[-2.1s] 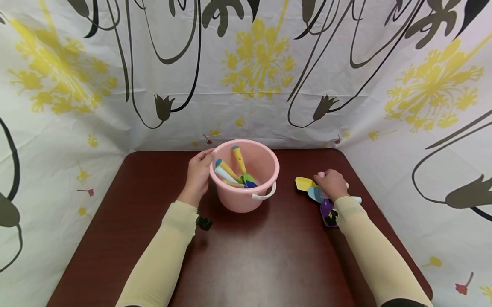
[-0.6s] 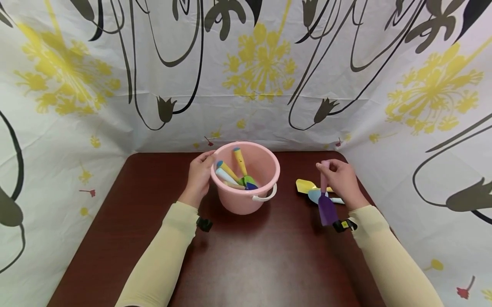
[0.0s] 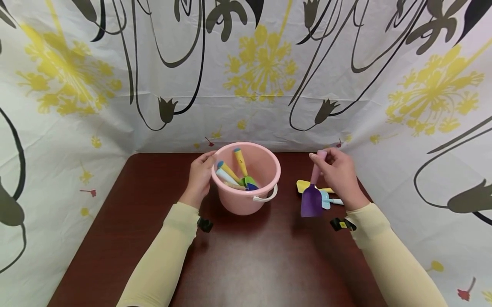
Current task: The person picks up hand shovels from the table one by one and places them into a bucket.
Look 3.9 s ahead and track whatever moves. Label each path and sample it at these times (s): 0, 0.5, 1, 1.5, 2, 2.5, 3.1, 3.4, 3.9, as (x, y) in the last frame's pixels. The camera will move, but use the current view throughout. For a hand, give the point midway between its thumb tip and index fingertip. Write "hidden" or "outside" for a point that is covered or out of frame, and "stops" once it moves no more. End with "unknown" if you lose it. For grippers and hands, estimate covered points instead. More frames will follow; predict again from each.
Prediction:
purple shovel with pink handle: (313, 187) (304, 183) (297, 175) (286, 161) (269, 157) (259, 167) (253, 174) (252, 176) (254, 180)
right hand: (319, 157) (317, 153) (315, 146) (306, 131) (283, 129) (269, 139) (260, 151) (259, 156) (258, 163)

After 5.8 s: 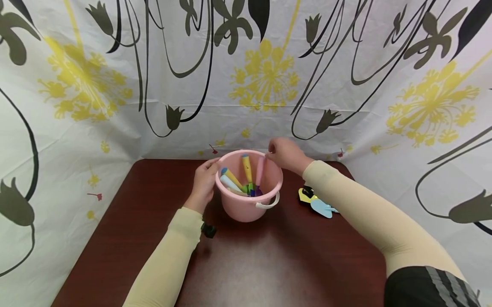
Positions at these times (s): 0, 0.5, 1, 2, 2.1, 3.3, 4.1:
right hand: (272, 155) (298, 162) (325, 179) (350, 207) (350, 208) (348, 213) (346, 214)

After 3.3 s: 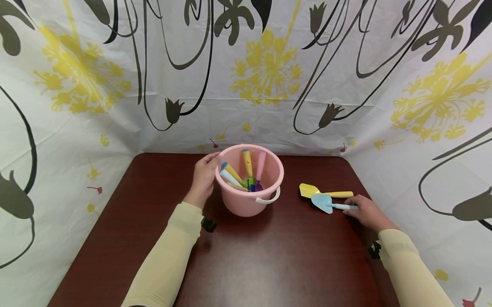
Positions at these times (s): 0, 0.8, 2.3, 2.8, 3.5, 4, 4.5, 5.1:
light blue pointed trowel: (333, 206) (332, 206) (321, 180) (309, 173) (291, 170) (274, 172) (268, 173) (262, 172)
right hand: (350, 210) (348, 210) (338, 186) (327, 180) (308, 176) (291, 173) (282, 173) (274, 173)

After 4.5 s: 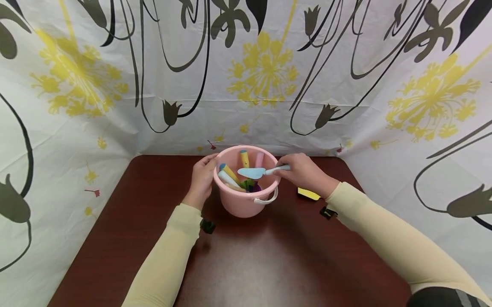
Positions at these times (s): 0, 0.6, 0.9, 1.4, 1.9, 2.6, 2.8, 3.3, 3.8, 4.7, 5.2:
light blue pointed trowel: (265, 172) (259, 172) (259, 171) (258, 169) (256, 167) (248, 171) (247, 171) (243, 172) (241, 174) (242, 177) (242, 178)
right hand: (280, 173) (271, 173) (271, 172) (271, 169) (269, 165) (259, 169) (258, 171) (253, 173) (251, 174) (253, 170) (260, 168)

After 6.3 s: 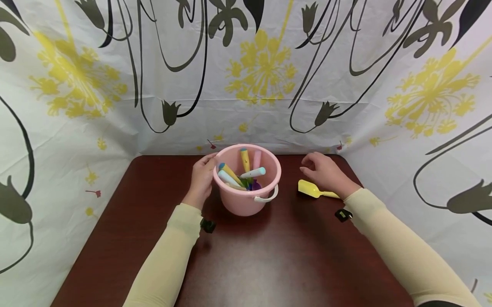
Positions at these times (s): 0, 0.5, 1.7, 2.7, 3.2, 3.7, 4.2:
right hand: (306, 168) (330, 180) (341, 195) (339, 196) (339, 194) (339, 191) (339, 188)

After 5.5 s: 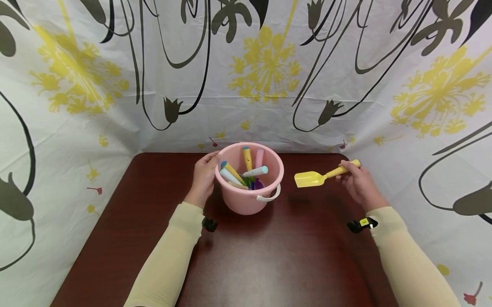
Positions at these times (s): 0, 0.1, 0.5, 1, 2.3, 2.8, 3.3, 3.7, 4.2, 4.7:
yellow shovel with blue-tipped handle: (326, 177) (326, 173) (326, 168) (322, 161) (299, 154) (292, 155) (284, 155) (276, 159) (266, 162) (264, 165)
right hand: (346, 163) (347, 160) (347, 152) (344, 146) (312, 135) (301, 135) (290, 139) (276, 146) (265, 156) (263, 159)

